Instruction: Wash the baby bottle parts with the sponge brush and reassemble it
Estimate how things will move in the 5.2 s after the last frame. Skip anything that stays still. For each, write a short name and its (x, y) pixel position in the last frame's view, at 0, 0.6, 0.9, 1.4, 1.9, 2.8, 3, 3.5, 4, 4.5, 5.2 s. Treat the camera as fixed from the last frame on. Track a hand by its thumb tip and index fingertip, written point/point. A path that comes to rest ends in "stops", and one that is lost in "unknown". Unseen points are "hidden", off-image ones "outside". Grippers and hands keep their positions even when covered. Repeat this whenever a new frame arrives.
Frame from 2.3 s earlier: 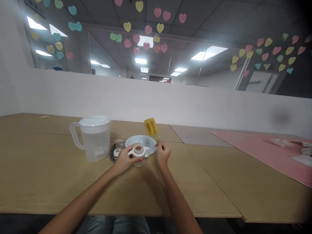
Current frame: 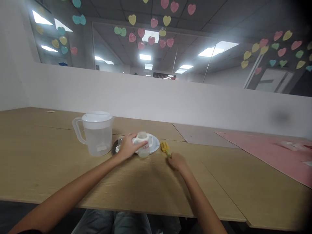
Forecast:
baby bottle with white handles: (143, 145) (142, 161) stops
thin wire straw brush: hidden hidden hidden (151, 142) (151, 143) (151, 143) (151, 143) (148, 143) (149, 142) (139, 151) (140, 152)
clear straw with round valve disc: hidden hidden hidden hidden hidden (128, 134) (130, 138) (136, 148) (137, 145) stops
left hand: (147, 141)/(143, 136) (152, 165)/(149, 151) (140, 153)/(138, 144) (130, 150)/(127, 151) (127, 144)/(126, 147) (124, 137)/(125, 134) unknown
right hand: (169, 158)/(170, 159) (158, 142)/(159, 143) (160, 142)/(159, 141) (157, 141)/(155, 139) (157, 141)/(155, 140) (157, 140)/(154, 139) (157, 141)/(154, 139) (152, 141)/(148, 140) (158, 139)/(153, 140) (139, 165)/(139, 165) (143, 160)/(141, 161)

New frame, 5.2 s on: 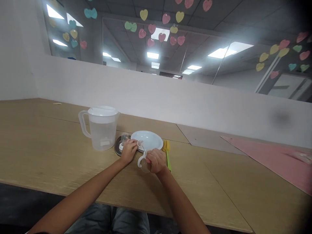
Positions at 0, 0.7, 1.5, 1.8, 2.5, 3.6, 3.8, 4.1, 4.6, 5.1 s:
thin wire straw brush: (144, 150) (143, 149) (144, 147) hidden hidden (150, 142) (161, 136) (158, 143) (157, 140) (157, 143)
clear straw with round valve disc: (139, 143) (140, 144) (143, 144) (141, 145) hidden (141, 143) (141, 141) (142, 139) (150, 137) (153, 133)
left hand: (138, 144)/(141, 145) (139, 144)/(142, 144) (142, 144)/(145, 147) (142, 146)/(145, 148) (141, 145)/(144, 147) (142, 143)/(143, 144) (140, 142)/(142, 142) (141, 139)/(142, 140) (151, 139)/(151, 140) (154, 131)/(155, 131)
right hand: (147, 158)/(144, 159) (143, 157)/(142, 159) (144, 148)/(142, 148) (143, 145)/(142, 148) (141, 146)/(140, 146) (159, 142)/(156, 140) (174, 138)/(173, 136) (165, 137)/(163, 136) (162, 140)/(160, 140) (162, 140)/(160, 142)

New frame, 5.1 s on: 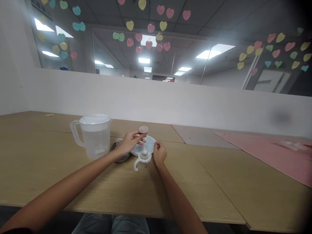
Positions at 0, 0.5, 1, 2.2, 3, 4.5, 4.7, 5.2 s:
clear straw with round valve disc: (144, 136) (145, 153) (141, 162) (141, 162) (141, 162) hidden hidden hidden
white screw collar with nipple: (117, 152) (117, 152) (120, 148) (136, 133) (143, 142) (139, 152) stops
left hand: (146, 134)/(147, 134) (146, 152)/(148, 152) (124, 141)/(126, 140) (132, 131)/(131, 133) (142, 143)/(144, 143) (141, 159)/(139, 146) (141, 160)/(139, 147) (141, 160)/(139, 150)
right hand: (157, 142)/(155, 144) (156, 143)/(154, 143) (157, 143)/(155, 143) (151, 137)/(147, 134) (149, 136)/(144, 139) (139, 147)/(140, 145) (146, 142)/(144, 146) (148, 148)/(148, 156)

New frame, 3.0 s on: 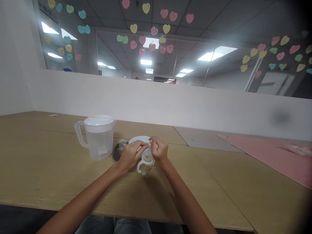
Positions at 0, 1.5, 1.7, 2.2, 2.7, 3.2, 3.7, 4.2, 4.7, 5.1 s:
white screw collar with nipple: (148, 144) (144, 154) stops
left hand: (146, 145)/(148, 145) (145, 161)/(142, 148) (145, 162)/(142, 148) (145, 162)/(142, 152) (142, 161)/(142, 153) (145, 161)/(142, 149) (145, 161)/(144, 151) (143, 161)/(141, 147) stops
right hand: (153, 138)/(148, 141) (143, 149)/(144, 147) (150, 144)/(148, 148) (152, 150)/(152, 158) (140, 164)/(138, 166) (153, 150)/(150, 150) (154, 150)/(152, 147) (144, 156)/(145, 146) stops

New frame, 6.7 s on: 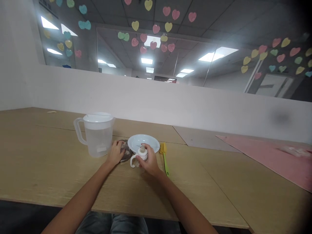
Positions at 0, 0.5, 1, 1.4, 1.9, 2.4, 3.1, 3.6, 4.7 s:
clear dome bottle cap: (121, 146) (144, 151) (143, 151) (143, 151) (142, 151) (143, 149) (161, 138) (154, 144) hidden
left hand: (125, 146)/(124, 142) (144, 154)/(146, 146) (141, 152)/(144, 145) (141, 153)/(143, 145) (134, 154)/(131, 138) (142, 161)/(139, 144) (144, 160)/(142, 150) (145, 161)/(141, 150) (143, 161)/(142, 147)
right hand: (137, 156)/(141, 145) (143, 156)/(148, 142) (142, 155)/(145, 145) (142, 155)/(145, 145) (149, 151)/(151, 141) (141, 153)/(144, 143) (157, 143)/(163, 135) (153, 147)/(155, 137) (138, 154)/(142, 149)

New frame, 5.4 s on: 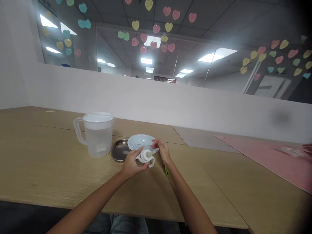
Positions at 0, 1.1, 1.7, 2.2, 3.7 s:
white screw collar with nipple: (147, 155) (161, 141) (162, 142) (154, 146) hidden
right hand: (159, 140)/(153, 141) (156, 145)/(158, 138) (157, 141)/(161, 139) (149, 147)/(152, 144) (157, 148)/(151, 143)

